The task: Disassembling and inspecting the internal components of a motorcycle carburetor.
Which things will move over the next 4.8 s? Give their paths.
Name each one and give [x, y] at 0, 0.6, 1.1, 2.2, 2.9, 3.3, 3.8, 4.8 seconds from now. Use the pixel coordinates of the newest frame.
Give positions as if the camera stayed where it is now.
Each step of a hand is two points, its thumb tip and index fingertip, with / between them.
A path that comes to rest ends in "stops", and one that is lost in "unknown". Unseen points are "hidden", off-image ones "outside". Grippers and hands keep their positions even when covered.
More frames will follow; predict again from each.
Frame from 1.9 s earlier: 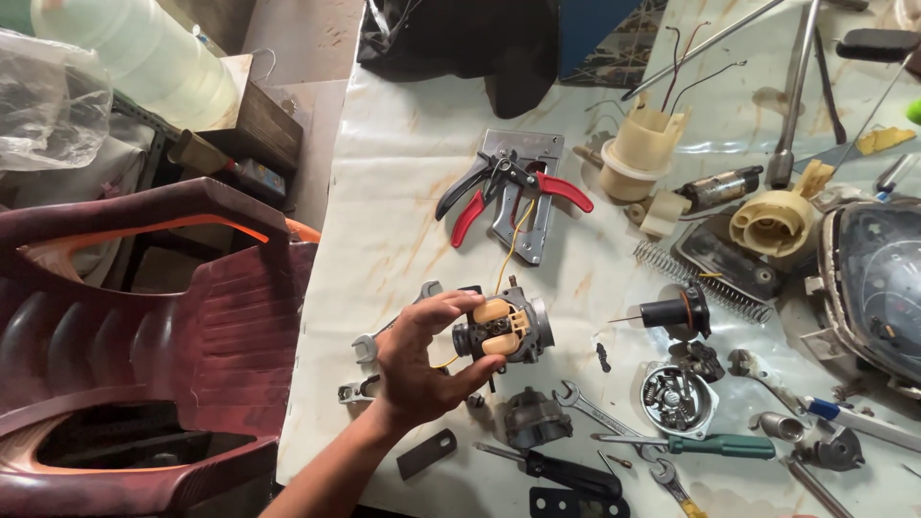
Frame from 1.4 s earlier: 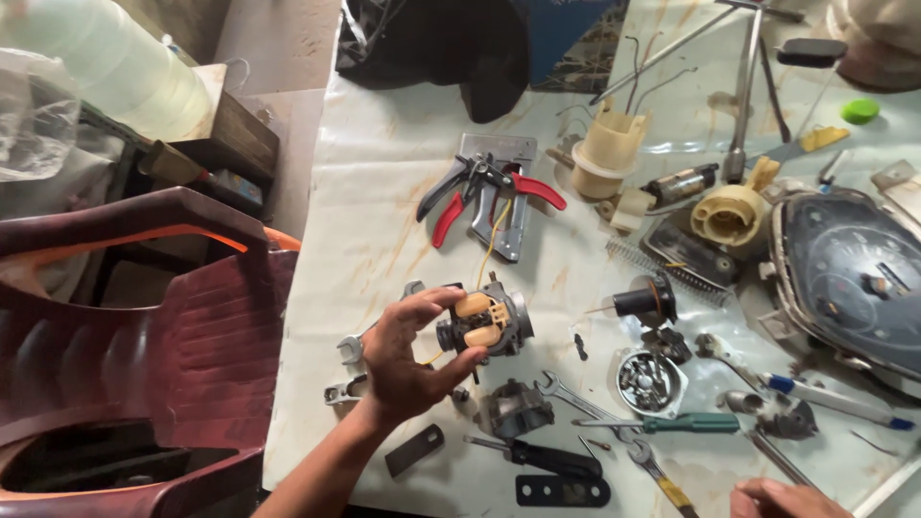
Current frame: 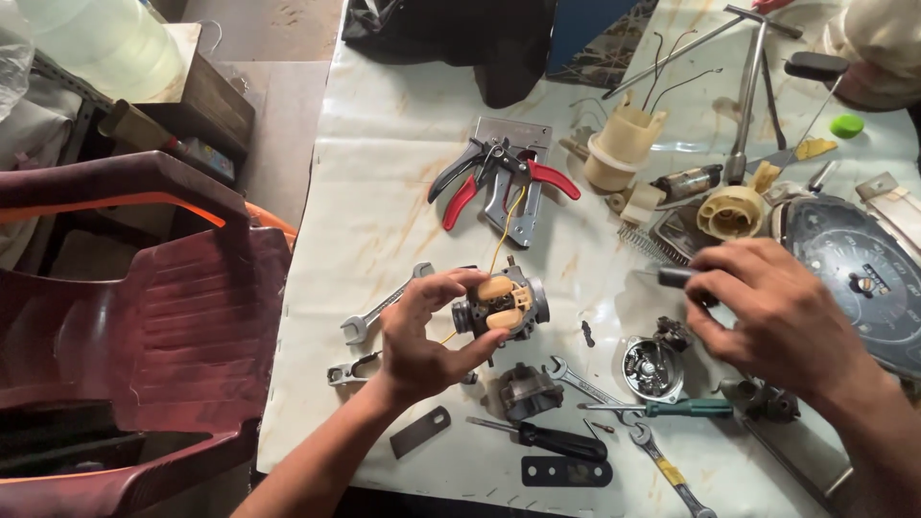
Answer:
black carburetor slide with diaphragm and needle: [684, 279] [698, 298] stops
right hand: [681, 314]/[692, 283] [704, 335]/[703, 293] [712, 351]/[713, 304] [710, 354]/[713, 305] [713, 356]/[716, 309] [715, 358]/[718, 310] [724, 360]/[729, 312] [694, 408]/[687, 381]

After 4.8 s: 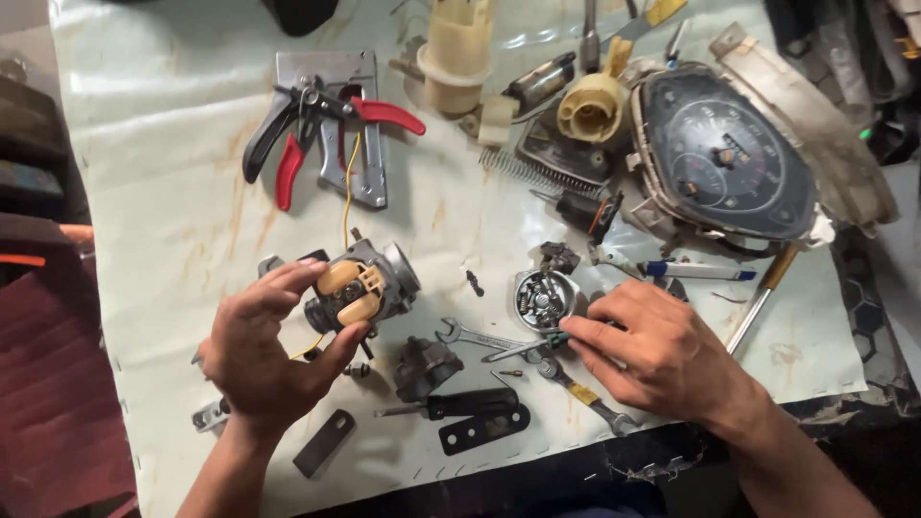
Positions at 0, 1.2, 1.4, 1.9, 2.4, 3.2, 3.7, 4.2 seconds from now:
thin metal float hinge pin: [501, 380] hidden hidden hidden hidden [469, 330] [419, 313] [415, 306]
right hand: [581, 346]/[569, 322] [535, 401]/[521, 388] [536, 396]/[537, 388] [544, 368]/[537, 366] [558, 333]/[524, 315] [484, 365]/[459, 349] [420, 322]/[436, 310] [414, 323]/[425, 311]

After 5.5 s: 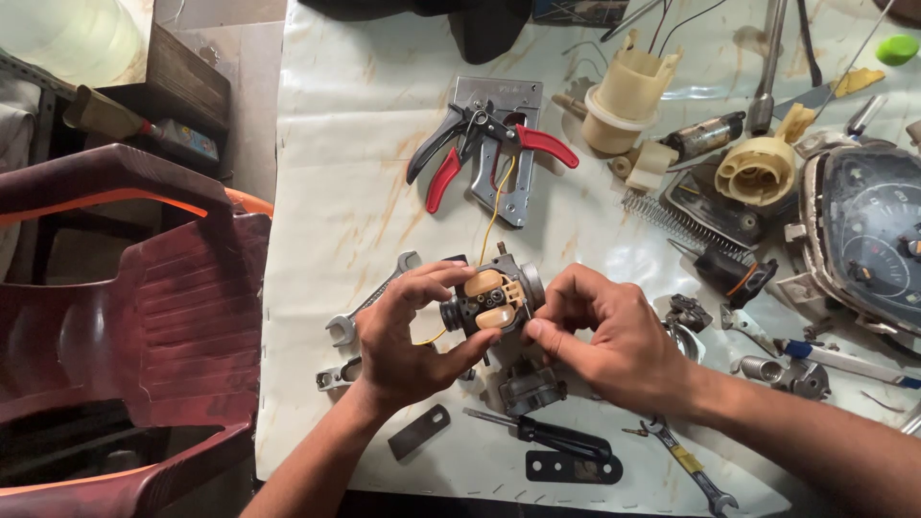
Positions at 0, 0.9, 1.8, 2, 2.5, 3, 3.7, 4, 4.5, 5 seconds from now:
thin metal float hinge pin: [528, 311] [528, 309] [528, 307] [527, 306] [522, 295] stops
right hand: [535, 332]/[550, 326] [535, 330]/[538, 313] [534, 325]/[537, 299] [536, 322]/[536, 297] [529, 309]/[530, 284] [527, 317]/[527, 259] [529, 306]/[522, 263] [531, 309]/[531, 245] [529, 307]/[533, 252] [532, 306]/[544, 261]

